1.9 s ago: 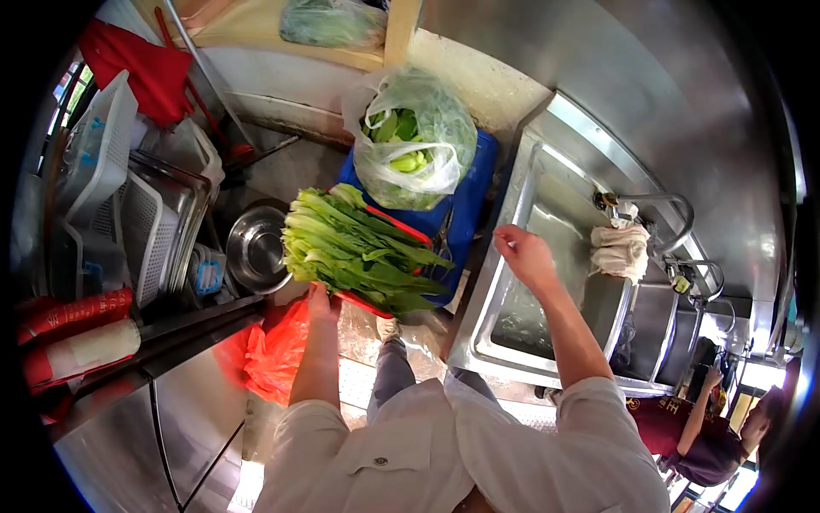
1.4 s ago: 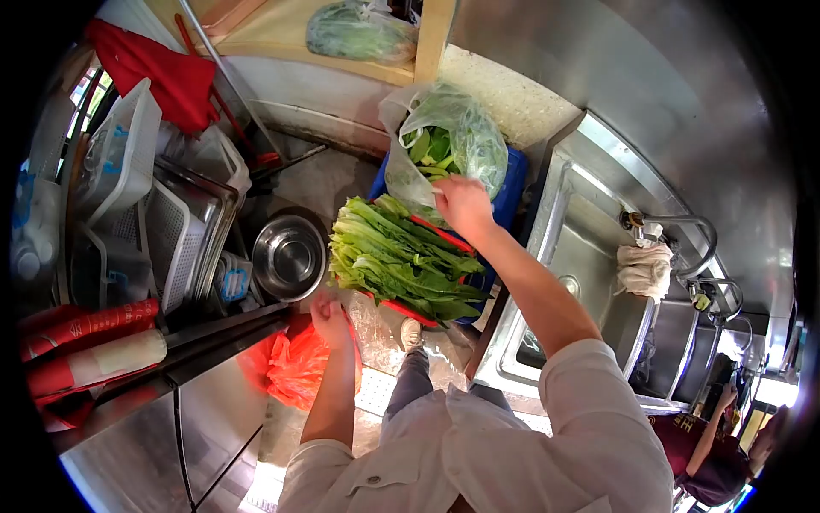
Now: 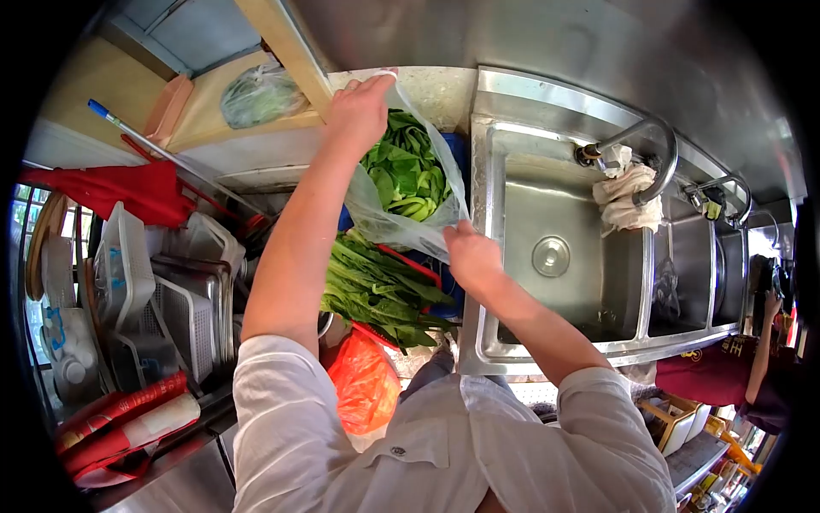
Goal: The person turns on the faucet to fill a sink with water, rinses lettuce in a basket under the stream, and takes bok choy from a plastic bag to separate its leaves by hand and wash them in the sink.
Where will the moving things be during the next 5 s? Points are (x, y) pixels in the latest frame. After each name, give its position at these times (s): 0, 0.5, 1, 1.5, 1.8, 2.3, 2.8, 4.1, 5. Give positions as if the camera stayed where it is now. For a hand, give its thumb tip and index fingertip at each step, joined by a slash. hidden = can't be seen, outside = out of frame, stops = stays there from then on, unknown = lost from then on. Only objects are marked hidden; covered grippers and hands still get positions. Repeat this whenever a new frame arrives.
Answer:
clear plastic bag of bok choy: (404, 173) (402, 180) (392, 192) (383, 179) stops
head of bok choy: (413, 203) (403, 202) (429, 187) (553, 279) (542, 314) (565, 320) (575, 311) (579, 303) (579, 302)
left hand: (379, 97)/(395, 73) (368, 122)/(378, 94) (358, 152)/(360, 136) (540, 296)/(544, 247) (557, 319)/(553, 280) (574, 326)/(575, 301) (588, 291)/(583, 276) (612, 283)/(601, 265) (620, 275)/(617, 275)
right hand: (455, 247)/(451, 237) (408, 235)/(404, 218) (464, 198)/(473, 163) (562, 280)/(569, 257) (560, 295)/(566, 282) (580, 301)/(588, 297) (598, 272)/(600, 275) (615, 263)/(610, 268) (634, 263)/(618, 272)

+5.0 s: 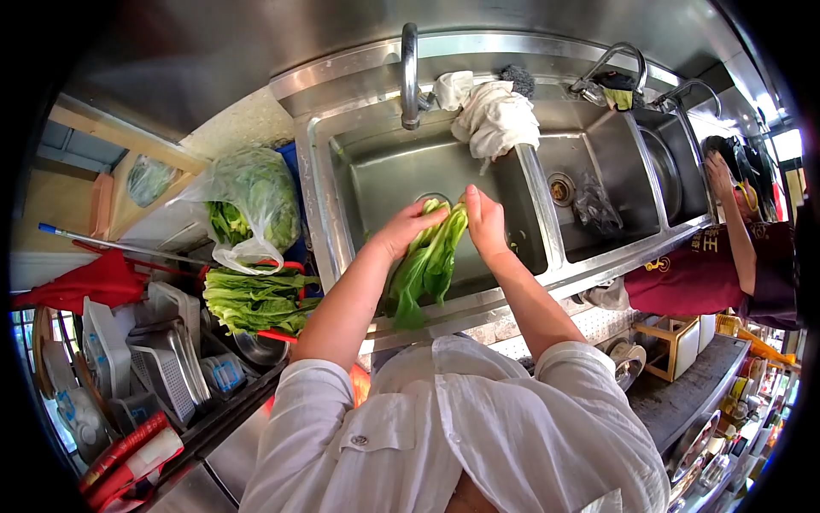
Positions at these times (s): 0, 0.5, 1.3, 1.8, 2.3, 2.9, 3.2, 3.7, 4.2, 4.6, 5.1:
head of bok choy: (429, 254) (418, 256) (425, 231) (425, 231) (425, 231) (425, 231) (425, 231) (425, 231) (425, 231) hidden hidden
head of bok choy: hidden hidden hidden (229, 224) (236, 216) (178, 213) (257, 223) (405, 245) (427, 230) (445, 240) (425, 235)
bunch of bok choy stem ends: hidden hidden (495, 217) (367, 256) hidden hidden hidden hidden hidden hidden hidden
left hand: (447, 210)/(451, 211) (459, 231)/(455, 226) (411, 195)/(391, 182) (238, 244)/(237, 243) (248, 220)/(244, 230) (163, 243)/(156, 255) (229, 205)/(229, 195) (387, 210)/(397, 184) (430, 212)/(423, 199) (434, 220)/(433, 211) (423, 214)/(421, 208)
right hand: (469, 189)/(462, 206) (446, 204)/(460, 211) (493, 190)/(481, 209) (348, 231)/(349, 247) (267, 253)/(267, 259) (186, 247)/(181, 224) (257, 221)/(264, 202) (404, 238)/(413, 220) (438, 229)/(448, 206) (458, 232)/(454, 209) (450, 219)/(449, 208)

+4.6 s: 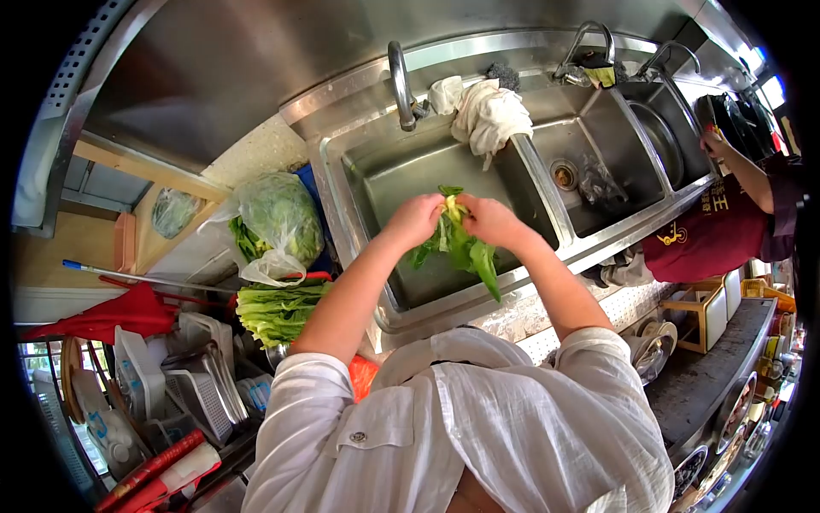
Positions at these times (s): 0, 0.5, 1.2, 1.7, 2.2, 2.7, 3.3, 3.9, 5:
head of bok choy: (457, 231) (439, 230) (449, 229) (443, 228) (443, 228) (443, 228) hidden hidden hidden
head of bok choy: hidden hidden hidden (231, 244) (244, 235) (193, 252) (427, 235) (449, 228) (423, 244)
bunch of bok choy stem ends: hidden hidden hidden (473, 224) (416, 261) (384, 237) hidden hidden hidden
left hand: (443, 210)/(441, 203) (433, 207)/(430, 203) (431, 197)/(434, 205) (266, 235)/(267, 234) (255, 228)/(259, 236) (186, 263)/(178, 257) (416, 206)/(413, 204) (441, 192)/(437, 187) (437, 214)/(432, 207)
right hand: (466, 218)/(460, 198) (457, 208)/(455, 198) (443, 199)/(442, 200) (471, 197)/(465, 204) (409, 239)/(407, 246) (376, 224)/(376, 235) (436, 219)/(448, 209) (442, 215)/(450, 194) (436, 206)/(445, 204)

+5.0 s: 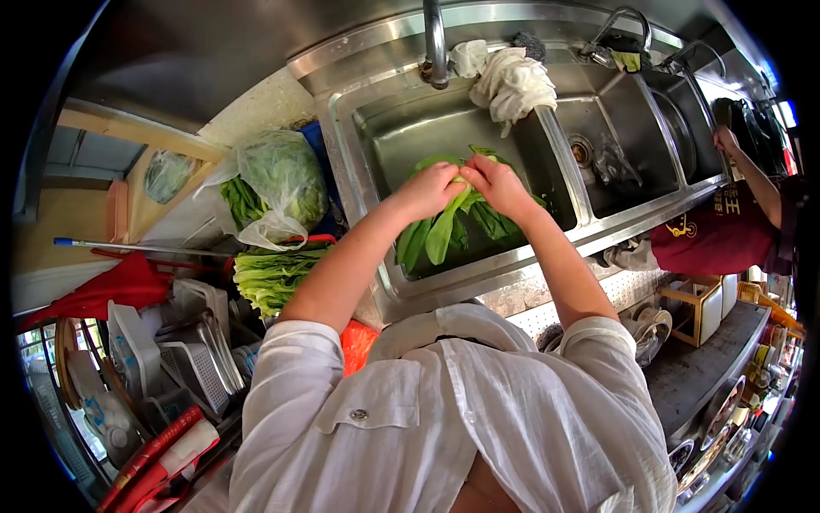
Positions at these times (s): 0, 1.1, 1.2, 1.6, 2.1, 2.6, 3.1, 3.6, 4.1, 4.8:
head of bok choy: (443, 212) (450, 209) (447, 209) (428, 217) (448, 214) (436, 192) (436, 192) (436, 192) (436, 192) hidden
small head of bok choy: hidden hidden hidden hidden hidden hidden (240, 198) (247, 194) (318, 192) (428, 171)
bunch of bok choy stem ends: hidden hidden hidden hidden (478, 180) (507, 194) (381, 233) (367, 242) (340, 219) hidden
left hand: (463, 181)/(456, 173) (466, 185)/(461, 179) (466, 184)/(460, 176) (459, 168)/(463, 178) (475, 187)/(481, 186) (392, 174)/(383, 169) (255, 205)/(250, 206) (259, 201)/(257, 205) (315, 222)/(315, 216) (437, 190)/(436, 186)
right hand: (462, 172)/(471, 170) (467, 171)/(472, 170) (466, 171)/(472, 171) (468, 172)/(466, 167) (486, 166)/(478, 175) (518, 169)/(500, 179) (377, 209)/(372, 219) (361, 218)/(356, 228) (324, 222)/(329, 215) (449, 192)/(459, 191)

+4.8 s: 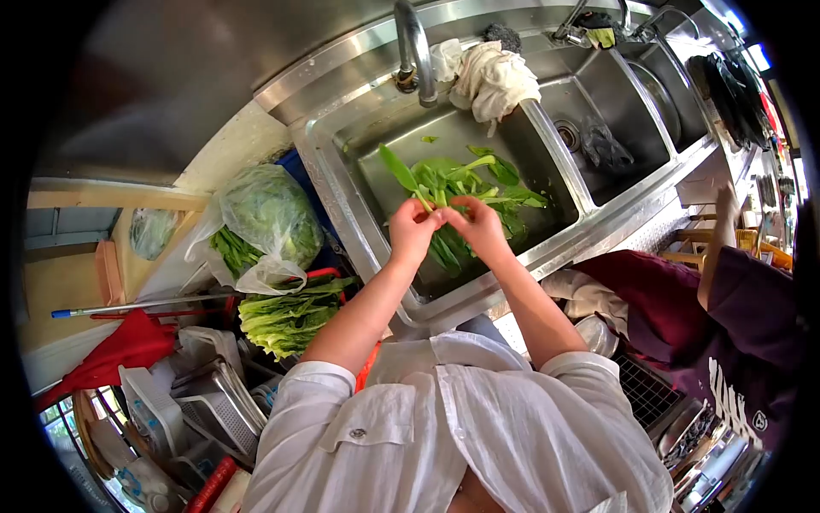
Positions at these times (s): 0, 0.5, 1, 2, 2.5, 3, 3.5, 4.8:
small head of bok choy: (424, 192) (418, 201) (411, 205) (380, 216) stops
bunch of bok choy stem ends: hidden hidden hidden (456, 205) (462, 203) (468, 201) (466, 201) (555, 331)
left hand: (436, 211)/(434, 207) (447, 208)/(445, 204) (432, 194)/(430, 195) (424, 232)/(422, 235) (435, 206)/(434, 205) (462, 202)/(458, 192) (466, 204)/(470, 209) (497, 267)/(492, 273)
right hand: (449, 211)/(458, 206) (461, 206)/(458, 209) (472, 212)/(475, 210) (455, 208)/(457, 200) (449, 223)/(450, 207) (465, 187)/(463, 191) (472, 205)/(471, 197) (564, 307)/(556, 319)

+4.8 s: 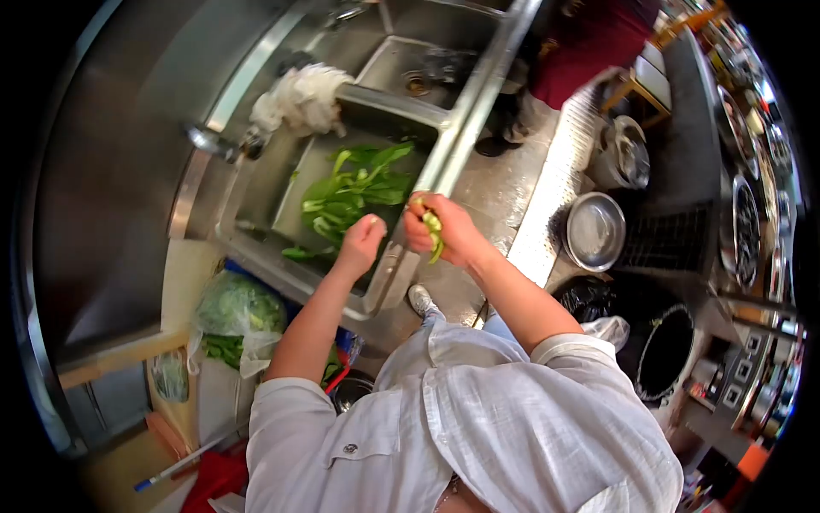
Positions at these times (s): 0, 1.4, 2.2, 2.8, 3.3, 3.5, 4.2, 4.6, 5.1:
large head of bok choy: hidden (220, 349) (210, 384) (253, 246) (302, 230) (316, 217) (312, 229) (308, 201) (317, 211)
left hand: (375, 222)/(377, 229) (240, 352)/(235, 353) (210, 386)/(211, 382) (293, 275)/(286, 263) (306, 209)/(289, 196) (316, 210)/(296, 191) (307, 222)/(305, 217) (300, 209)/(295, 205) (321, 209)/(317, 205)
right hand: (420, 203)/(421, 219) (338, 272)/(344, 271) (233, 349)/(241, 347) (257, 223)/(261, 220) (298, 207)/(288, 190) (301, 192)/(301, 183) (306, 218)/(302, 207) (306, 188)/(302, 187) (317, 188)/(317, 186)

